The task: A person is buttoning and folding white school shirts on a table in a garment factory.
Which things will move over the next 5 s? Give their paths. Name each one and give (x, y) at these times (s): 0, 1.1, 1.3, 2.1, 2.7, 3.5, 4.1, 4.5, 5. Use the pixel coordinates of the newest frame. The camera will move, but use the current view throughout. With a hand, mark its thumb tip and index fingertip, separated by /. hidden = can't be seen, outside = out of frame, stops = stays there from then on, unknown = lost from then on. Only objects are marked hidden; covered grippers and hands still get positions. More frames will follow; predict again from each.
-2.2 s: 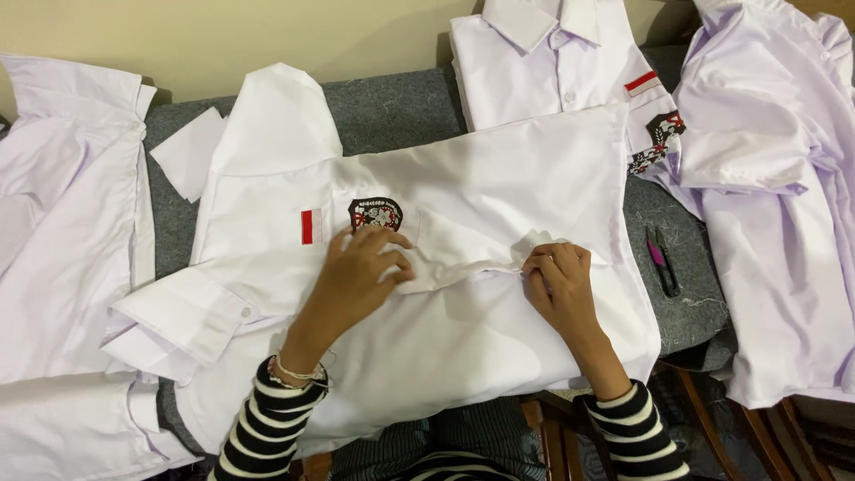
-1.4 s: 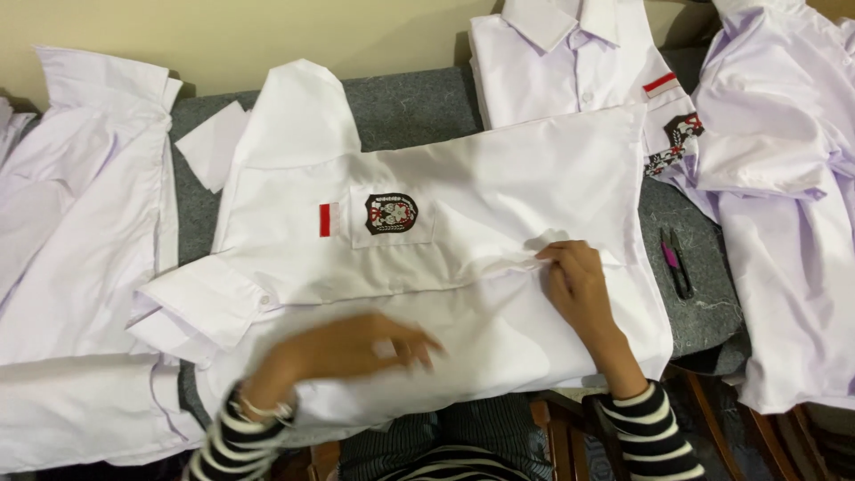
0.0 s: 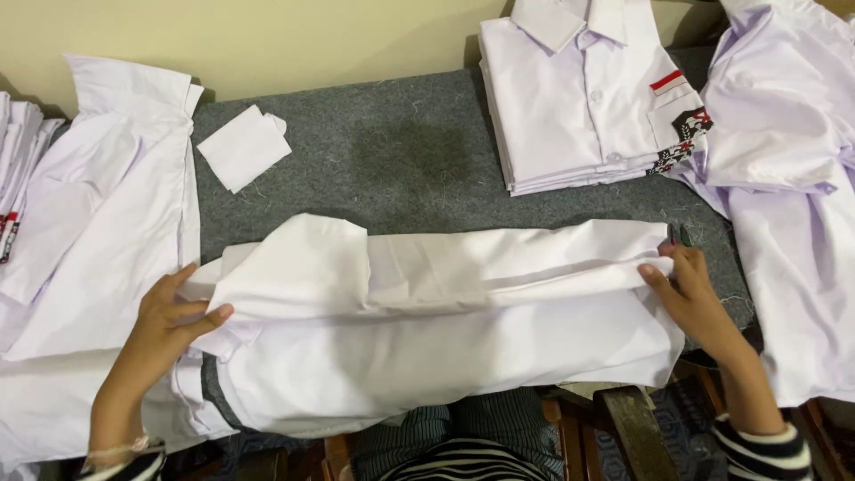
white short-sleeved school shirt: (434, 305) (399, 44) (405, 1) (446, 226) (441, 240) (430, 246) (435, 240) (433, 241) (439, 250)
left hand: (228, 314)/(226, 312) outside outside (228, 396)/(223, 382) (285, 398)/(273, 387) (321, 419)/(316, 384) outside (245, 395)/(241, 386) (255, 417)/(260, 424)
right hand: (648, 273)/(656, 275) outside unknown

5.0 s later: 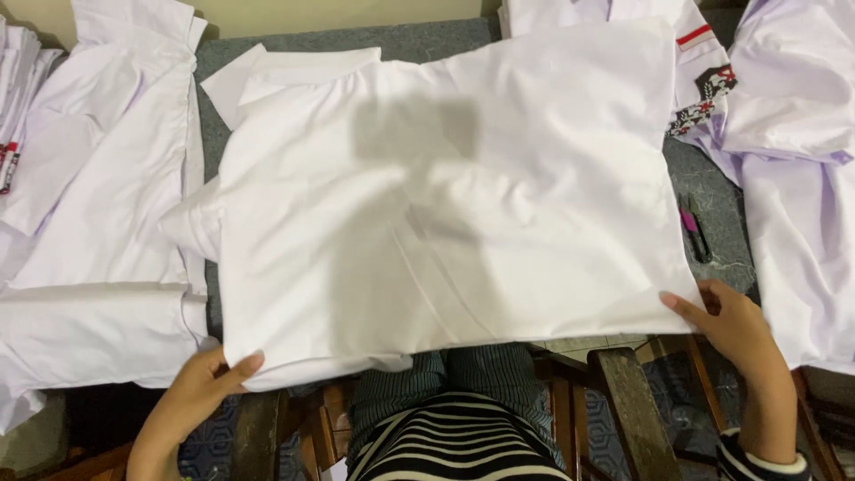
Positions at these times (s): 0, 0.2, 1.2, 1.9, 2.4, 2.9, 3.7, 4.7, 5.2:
left hand: (260, 356)/(265, 365) (233, 340)/(234, 358) (252, 31)/(242, 7) (256, 73)/(245, 14) (443, 114)/(447, 76) stops
right hand: (665, 299)/(698, 314) (677, 271)/(692, 265) (656, 28)/(663, 17) (653, 3)/outside (523, 96)/(528, 54) (612, 58)/(634, 19) (615, 61)/(626, 17) (591, 188)/(596, 146) (554, 249)/(550, 218)

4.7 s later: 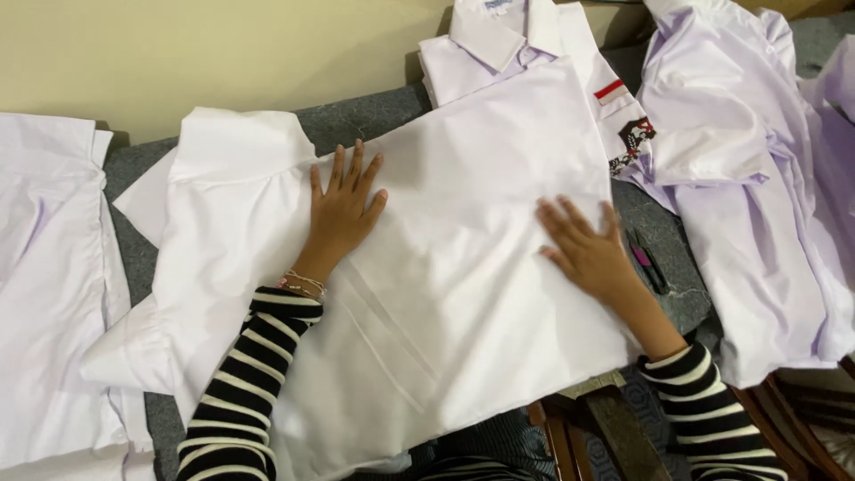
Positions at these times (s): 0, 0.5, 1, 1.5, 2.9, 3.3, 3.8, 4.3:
white short-sleeved school shirt: (407, 281) (413, 280) (401, 286) (405, 284) (403, 290) (400, 297) (386, 300) (393, 293)
left hand: (383, 194)/(381, 157) (383, 193)/(380, 158) (383, 194)/(379, 158) (376, 194)/(377, 162) (377, 358)/(366, 312) (257, 413)/(230, 372) (197, 424)/(154, 389) (263, 383)/(244, 343)
right hand: (543, 247)/(540, 206) (520, 313)/(510, 280) (625, 326)/(638, 290) (632, 337)/(651, 300) (573, 318)/(581, 276) (387, 415)/(361, 378) (486, 307)/(471, 268) (342, 457)/(313, 400)

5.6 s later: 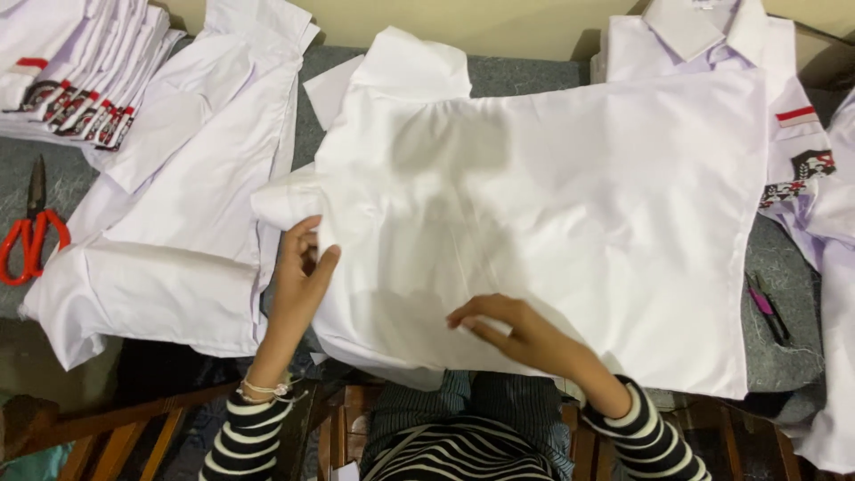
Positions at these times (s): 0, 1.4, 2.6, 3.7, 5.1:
white short-sleeved school shirt: (514, 234) (563, 239) (558, 234) (559, 229) (559, 241)
left hand: (334, 251)/(315, 223) (499, 204)/(497, 186) (513, 224)/(503, 208) (518, 224)/(508, 223) (549, 168)/(556, 165)
right hand: (466, 330)/(449, 325) (538, 227)/(551, 198) (536, 220)/(542, 211) (553, 192)/(536, 187) (547, 208)/(564, 176)

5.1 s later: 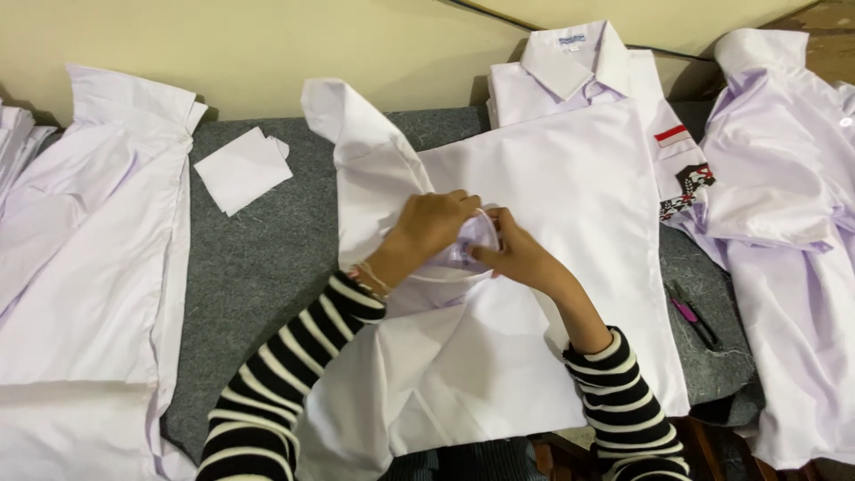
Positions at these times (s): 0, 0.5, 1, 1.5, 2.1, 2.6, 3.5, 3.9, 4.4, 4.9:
left hand: (464, 215)/(470, 211) (429, 202)/(420, 211) (405, 189)/(412, 198) (401, 192)/(403, 202) (360, 166)/(375, 176) (430, 281)/(413, 267) (416, 310)/(400, 305) (397, 307)/(384, 307) (400, 312)/(390, 288) (420, 220)/(412, 198)
right hand: (468, 258)/(480, 222) (458, 237)/(455, 237) (449, 238)/(442, 236) (451, 245)/(440, 250) (455, 238)/(440, 232) (452, 236)/(445, 245) (445, 237)/(431, 240) (429, 225)/(423, 235) (418, 210)/(404, 213) (425, 232)/(423, 238)

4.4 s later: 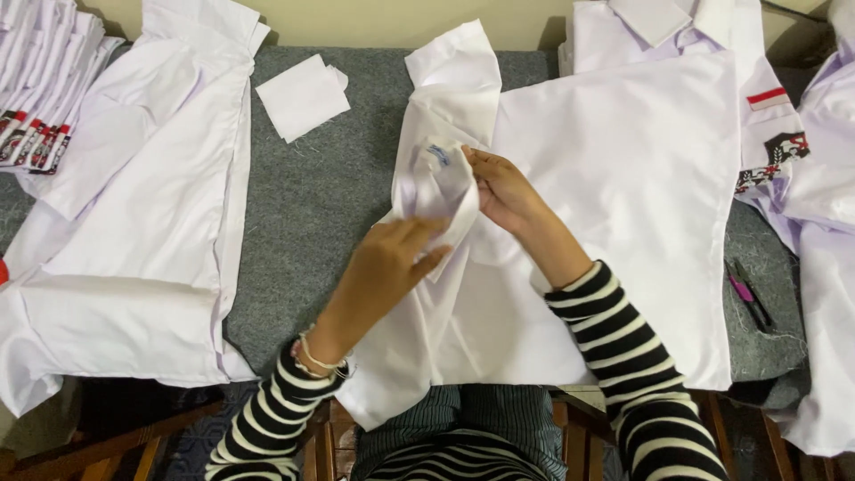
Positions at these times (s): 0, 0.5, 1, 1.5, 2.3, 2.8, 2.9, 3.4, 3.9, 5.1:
left hand: (451, 247)/(442, 223) (478, 160)/(472, 136) (457, 138)/(454, 139) (457, 139)/(454, 126) (459, 212)/(449, 203) (475, 239)/(458, 232) (479, 224)/(466, 211) (431, 172)/(448, 155) (439, 179)/(443, 175) (423, 154)/(434, 154)
right hand: (471, 154)/(455, 157) (482, 173)/(477, 179) (489, 178)/(483, 181) (484, 186)/(466, 191) (495, 183)/(475, 177) (505, 161)/(505, 146) (486, 183)/(500, 148) (508, 191)/(493, 160) (504, 194)/(488, 168) (512, 183)/(517, 170)

